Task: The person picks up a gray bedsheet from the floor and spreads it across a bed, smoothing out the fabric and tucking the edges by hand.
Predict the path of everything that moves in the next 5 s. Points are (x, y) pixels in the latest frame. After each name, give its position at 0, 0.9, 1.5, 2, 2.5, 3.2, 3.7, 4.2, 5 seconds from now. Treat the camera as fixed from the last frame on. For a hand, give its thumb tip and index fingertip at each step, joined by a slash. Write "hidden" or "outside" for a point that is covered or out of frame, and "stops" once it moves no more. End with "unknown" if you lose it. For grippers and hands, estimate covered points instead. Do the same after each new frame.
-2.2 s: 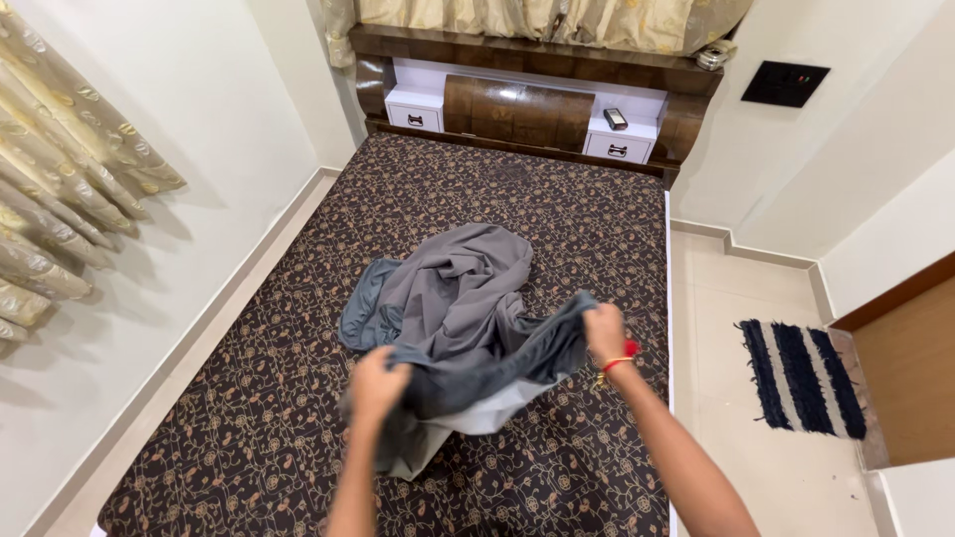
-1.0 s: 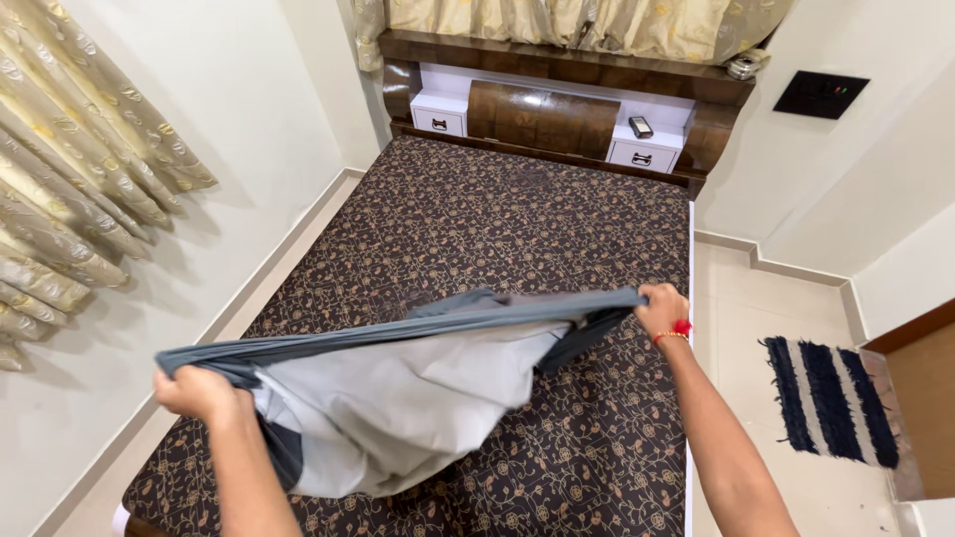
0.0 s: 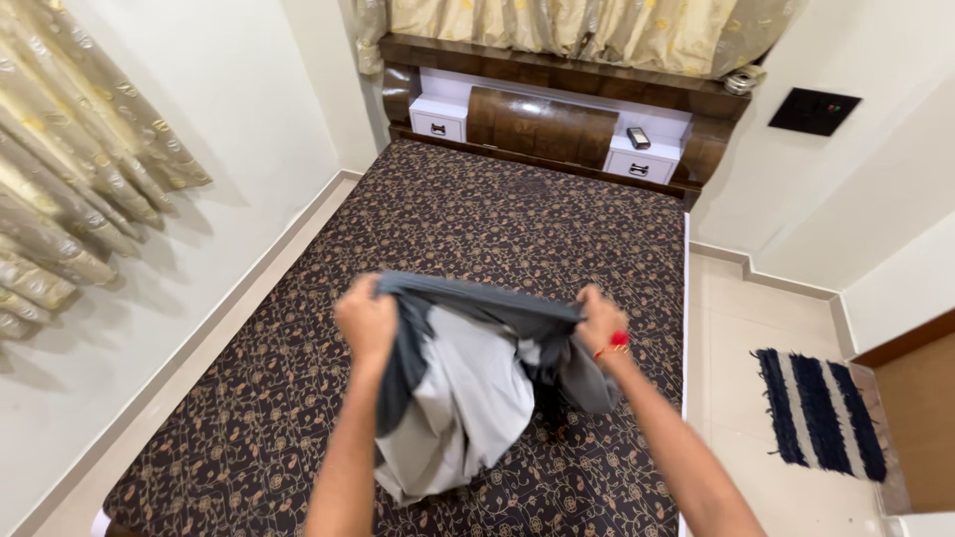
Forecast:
gray fitted bedsheet: (470, 373) (457, 370) (448, 373) (421, 371) (460, 390) (457, 394) (457, 392) (502, 405) (522, 250)
left hand: (379, 290)/(380, 276) (389, 333)/(393, 331) (361, 314)/(363, 303) (249, 335)/(247, 319) (348, 421)/(351, 415) (382, 448)/(374, 423) (402, 451)/(390, 436) (393, 431)/(395, 424) (338, 283)/(339, 275)
right hand: (587, 315)/(582, 297) (574, 298)/(566, 302) (552, 369)/(548, 359) (647, 309)/(649, 294) (621, 371)/(599, 378) (544, 414)/(526, 369) (502, 419)/(502, 399) (530, 406)/(533, 400) (705, 331)/(714, 312)

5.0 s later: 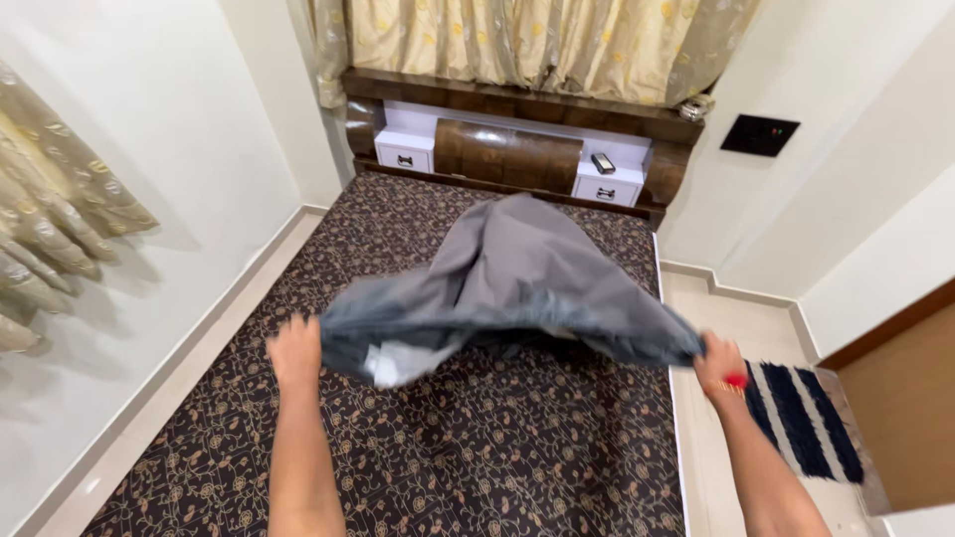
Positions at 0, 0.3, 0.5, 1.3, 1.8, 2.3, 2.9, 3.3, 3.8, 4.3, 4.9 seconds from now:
gray fitted bedsheet: (507, 283) (515, 340) (507, 358) (501, 345) (502, 358) (494, 397) (508, 450) (498, 441) (509, 429) (495, 448) (436, 512)
left hand: (308, 331)/(309, 322) (337, 438)/(335, 432) (348, 451)/(347, 440) (418, 440)/(416, 437) (467, 503)/(482, 491) outside outside outside (381, 524)/(385, 489) (407, 470)/(409, 459) outside
right hand: (693, 352)/(699, 333) (665, 449)/(675, 445) (652, 487)/(664, 485) (539, 533)/(561, 500) (508, 486)/(494, 464) outside outside outside outside outside outside

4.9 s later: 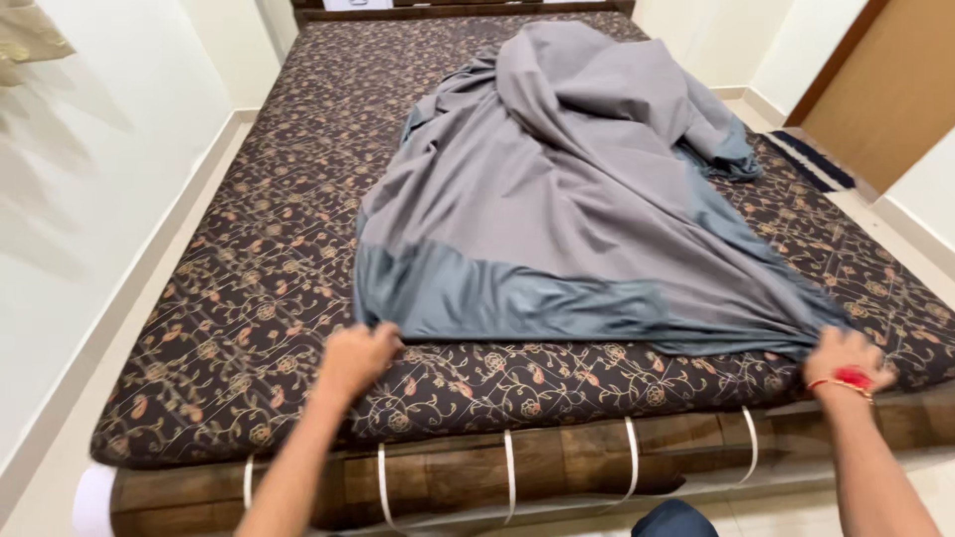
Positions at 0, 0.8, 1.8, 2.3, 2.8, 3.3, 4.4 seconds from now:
gray fitted bedsheet: (567, 201) (566, 219) (581, 242) (611, 236) (591, 235) (521, 224) (491, 225)
left hand: (401, 342)/(390, 333) (378, 354)/(375, 347) (409, 308)/(398, 315) (475, 298)/(462, 296) (396, 282)/(391, 281) (150, 418)/(151, 415) (191, 330)/(184, 348)
right hand: (826, 347)/(829, 337) (634, 375)/(644, 375) (536, 385)/(548, 359) (529, 343)/(538, 344) (489, 365)/(508, 332) (473, 352)/(480, 347) (389, 350)/(406, 306)

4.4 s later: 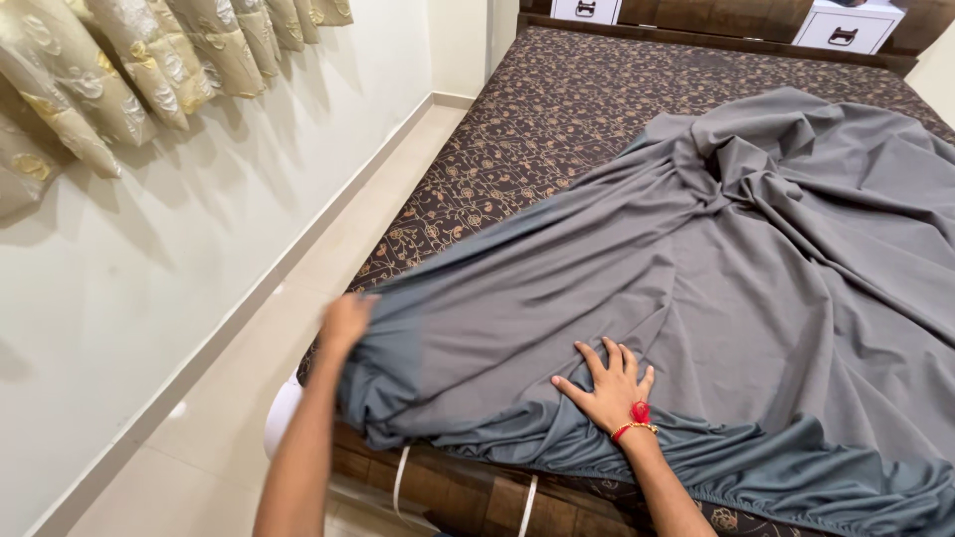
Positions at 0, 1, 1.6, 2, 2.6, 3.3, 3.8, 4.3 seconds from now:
gray fitted bedsheet: (701, 291) (639, 286) (644, 304) (629, 300) (598, 292) (601, 290) (660, 295) (694, 333)
left hand: (376, 297)/(363, 309) (295, 379)/(303, 373) (291, 346)/(297, 347) (336, 344)/(315, 336) (333, 313)/(314, 313) (365, 309)/(349, 295) (432, 323)/(407, 292) (434, 343)/(416, 314)
right hand: (555, 384)/(580, 345) (502, 465)/(508, 400) (532, 527)/(509, 505) (473, 390)/(470, 336) (405, 371)/(413, 316) (435, 313)/(442, 307) (443, 323)/(436, 293) outside/(703, 512)

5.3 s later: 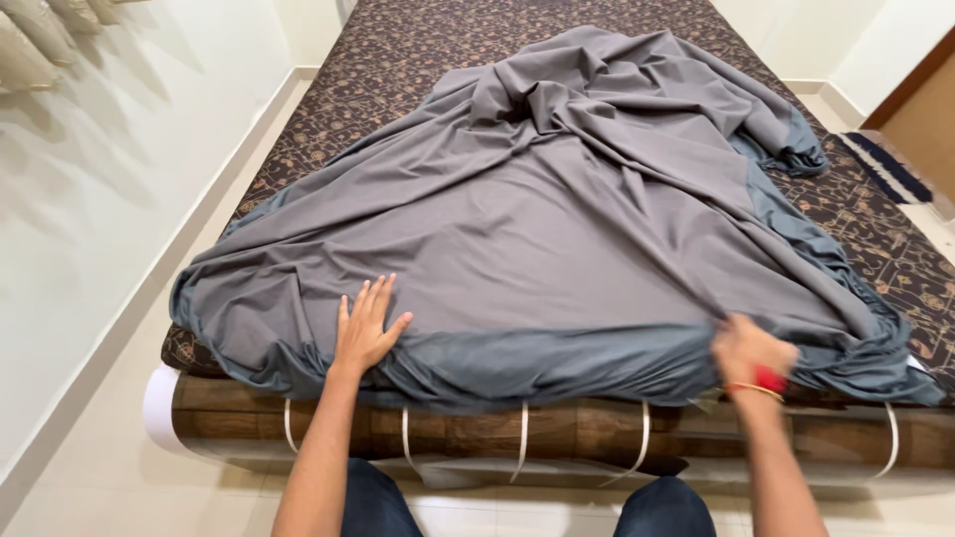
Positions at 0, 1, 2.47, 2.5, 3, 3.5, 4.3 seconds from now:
gray fitted bedsheet: (545, 224) (553, 248) (587, 227) (589, 226) (593, 227) (581, 226) (565, 221)
left hand: (410, 318)/(389, 275) (534, 350)/(523, 292) (649, 341)/(642, 281) stops
right hand: (728, 328)/(729, 323) (848, 418)/(864, 431) (861, 320)/(915, 305) (864, 318)/(918, 304) (914, 303)/outside (809, 280)/(848, 263) (752, 253)/(787, 234)

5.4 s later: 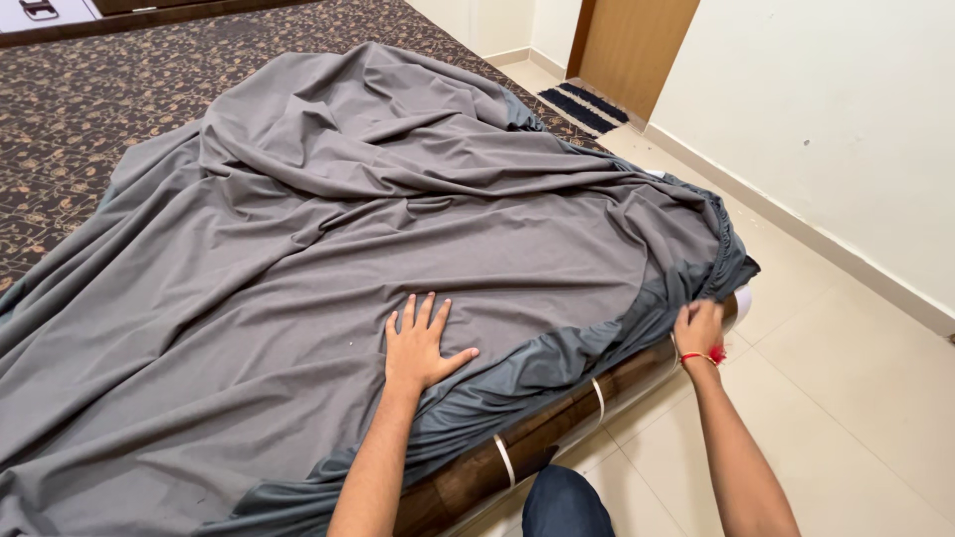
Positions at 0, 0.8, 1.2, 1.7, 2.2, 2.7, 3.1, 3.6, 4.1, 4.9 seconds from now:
gray fitted bedsheet: (373, 268) (381, 262) (377, 262) (386, 250) (386, 241) (396, 227) (396, 228) (393, 227) (358, 250) (350, 286)
left hand: (476, 353)/(445, 300) (469, 352)/(442, 300) (471, 357)/(443, 303) (414, 264)/(391, 243) (482, 264)/(454, 233) (493, 268)/(467, 233) (491, 268)/(465, 233) (489, 268)/(462, 232) (475, 266)/(457, 248) (266, 448)/(232, 416)
right hand: (681, 300)/(687, 303) (546, 240)/(556, 216) (550, 212)/(551, 210) (524, 217)/(541, 209) (515, 227)/(533, 195) (555, 189)/(557, 187) (615, 210)/(644, 199) (590, 198)/(622, 179) (519, 300)/(526, 259) (518, 298)/(526, 264)

